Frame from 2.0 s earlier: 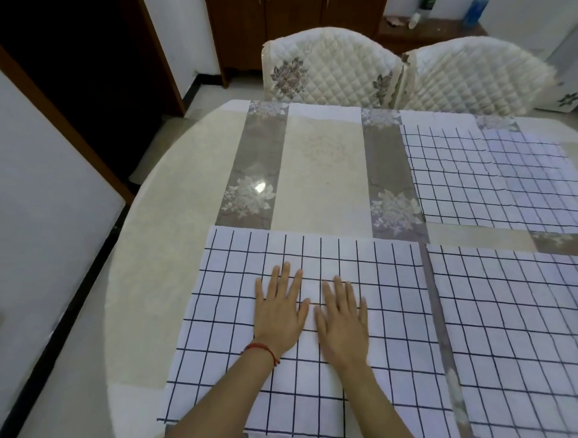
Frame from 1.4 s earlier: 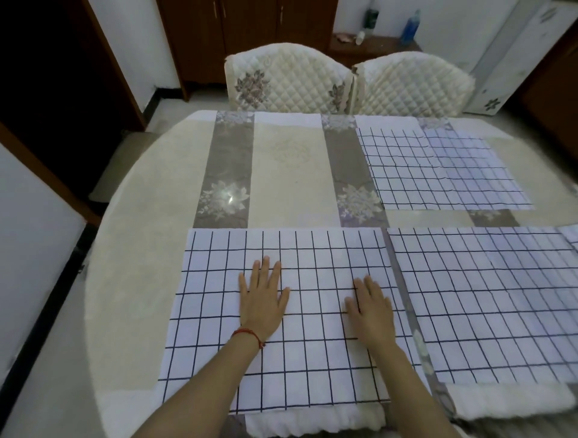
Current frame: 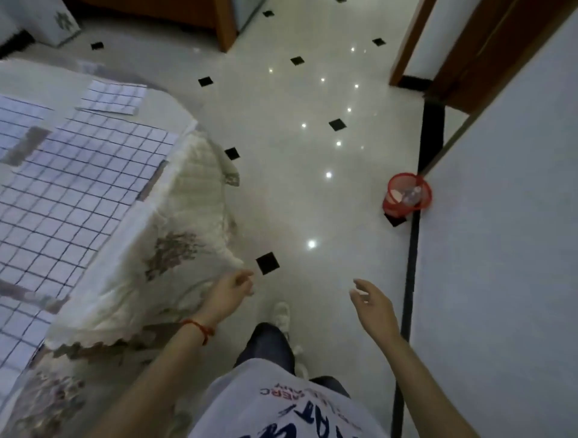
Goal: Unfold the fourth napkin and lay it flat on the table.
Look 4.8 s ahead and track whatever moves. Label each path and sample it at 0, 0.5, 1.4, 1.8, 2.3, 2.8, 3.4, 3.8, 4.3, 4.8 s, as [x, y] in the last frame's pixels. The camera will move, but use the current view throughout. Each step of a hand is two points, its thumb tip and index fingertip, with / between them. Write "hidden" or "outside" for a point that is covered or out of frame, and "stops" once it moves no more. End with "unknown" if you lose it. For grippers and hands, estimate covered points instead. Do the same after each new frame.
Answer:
white grid-patterned napkin: [113, 97] [113, 97] [113, 97] [113, 97] [113, 97] [113, 97] [124, 106] [113, 64] [102, 6] [97, 1]
left hand: [250, 281]/[251, 280] [276, 209]/[278, 216] [259, 152]/[260, 159] [235, 125]/[239, 122] [223, 119]/[227, 112] [191, 96]/[201, 87] [151, 94]/[154, 97] [122, 78]/[118, 79] [88, 1]/[82, 5] outside
right hand: [351, 290]/[352, 280] [378, 226]/[379, 229] [319, 92]/[318, 98] [282, 82]/[282, 88] [218, 79]/[219, 82] [127, 56]/[127, 64] [103, 84]/[95, 89] [92, 45]/[91, 47] outside outside

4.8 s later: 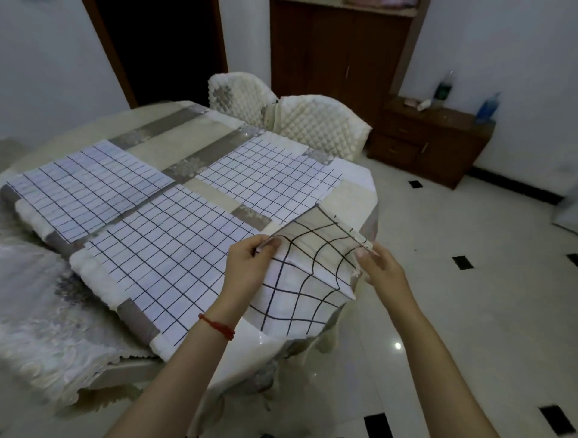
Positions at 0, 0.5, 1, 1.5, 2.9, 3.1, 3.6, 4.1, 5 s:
white grid-patterned napkin: [305, 274] [421, 277] [552, 242] [512, 159] [418, 70] [389, 60] [352, 48] [338, 30] [302, 36]
left hand: [278, 238]/[280, 255] [381, 250]/[386, 260] [538, 210]/[544, 214] [501, 144]/[504, 150] [407, 59]/[410, 56] [374, 42]/[374, 50] [338, 31]/[337, 41] [331, 6]/[329, 5] [284, 12]/[290, 11]
right hand: [355, 251]/[361, 245] [471, 253]/[472, 267] [533, 215]/[539, 226] [505, 149]/[509, 148] [415, 51]/[413, 52] [402, 51]/[401, 52] [355, 30]/[355, 28] [327, 15]/[330, 14] [289, 10]/[289, 13]

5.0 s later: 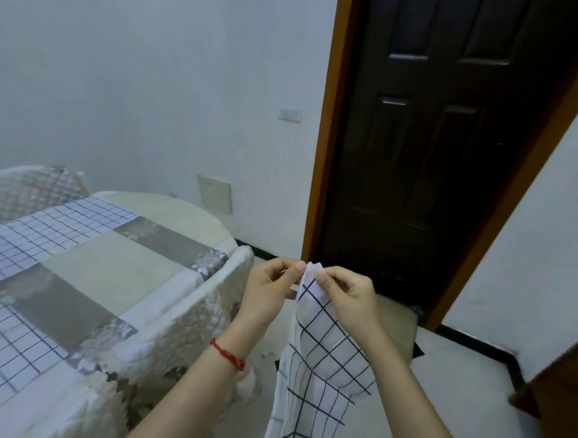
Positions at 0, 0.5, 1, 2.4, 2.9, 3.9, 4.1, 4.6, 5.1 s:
white grid-patterned napkin: [318, 361] [246, 263] [214, 240] [223, 201] [201, 204] [176, 182] [169, 177] [160, 223] [144, 263]
left hand: [301, 263]/[311, 275] [245, 215]/[247, 204] [205, 196]/[205, 190] [198, 170]/[203, 168] [180, 168]/[187, 167] [60, 163]/[71, 166] [27, 169]/[42, 172] [23, 226]/[32, 233] [35, 272]/[41, 277]
right hand: [316, 271]/[307, 276] [241, 206]/[243, 203] [201, 192]/[197, 182] [200, 169]/[200, 156] [186, 167]/[184, 166] [212, 135]/[211, 136] [206, 133]/[204, 135] [184, 169]/[183, 172] [171, 211]/[170, 214]

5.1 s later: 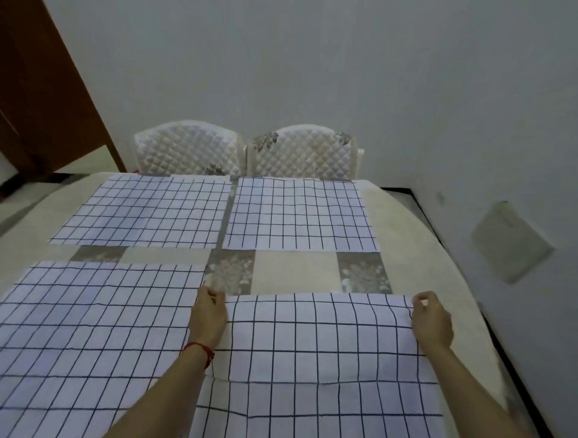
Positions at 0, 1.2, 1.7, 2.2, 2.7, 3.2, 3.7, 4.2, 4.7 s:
white grid-patterned napkin: [318, 370] [301, 334] [298, 332] [298, 332] [301, 338] stops
left hand: [219, 287]/[219, 298] [216, 277]/[212, 273] [217, 274]/[214, 275] [217, 274]/[213, 277] [275, 294]/[271, 278] [284, 302]/[277, 279] [285, 302]/[276, 279] [286, 303]/[277, 278] [268, 327]/[257, 303]
right hand: [419, 300]/[414, 302] [385, 283]/[381, 280] [382, 280]/[378, 280] [381, 281]/[378, 280] [320, 280]/[326, 265] [356, 290]/[369, 278] [335, 329]/[350, 307] [308, 308]/[314, 285] [309, 309]/[315, 287]

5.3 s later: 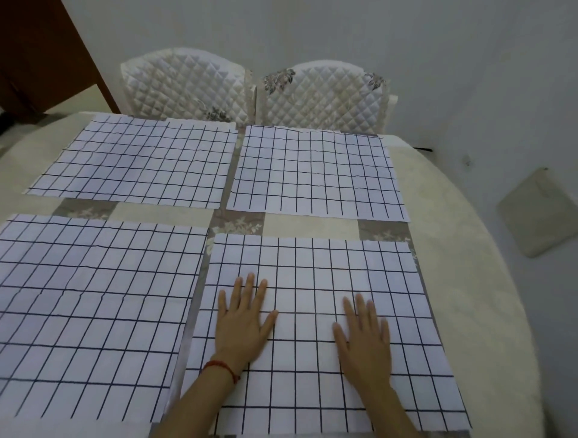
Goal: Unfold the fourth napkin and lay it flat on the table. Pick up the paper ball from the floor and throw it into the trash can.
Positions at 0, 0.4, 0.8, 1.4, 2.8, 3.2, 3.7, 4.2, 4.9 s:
left hand: [274, 310]/[261, 275] [269, 314]/[254, 277] [285, 360]/[276, 323] outside outside outside outside outside outside
right hand: [338, 322]/[354, 295] [372, 331]/[387, 307] [413, 382]/[420, 345] outside outside outside outside outside outside

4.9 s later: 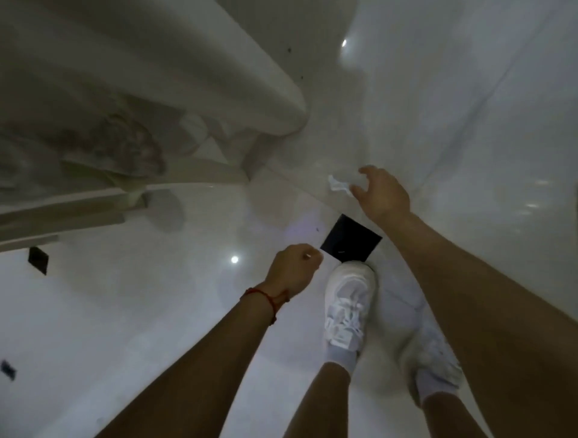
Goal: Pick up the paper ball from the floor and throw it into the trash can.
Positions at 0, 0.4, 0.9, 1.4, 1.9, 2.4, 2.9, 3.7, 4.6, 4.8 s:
crumpled white paper ball: [340, 185] [352, 227] [547, 299] hidden hidden hidden hidden hidden outside outside
left hand: [317, 253]/[318, 261] [306, 266]/[309, 270] [379, 319]/[378, 325] unknown
right hand: [351, 183]/[361, 166] [360, 213]/[354, 214] [553, 294]/[525, 285] unknown

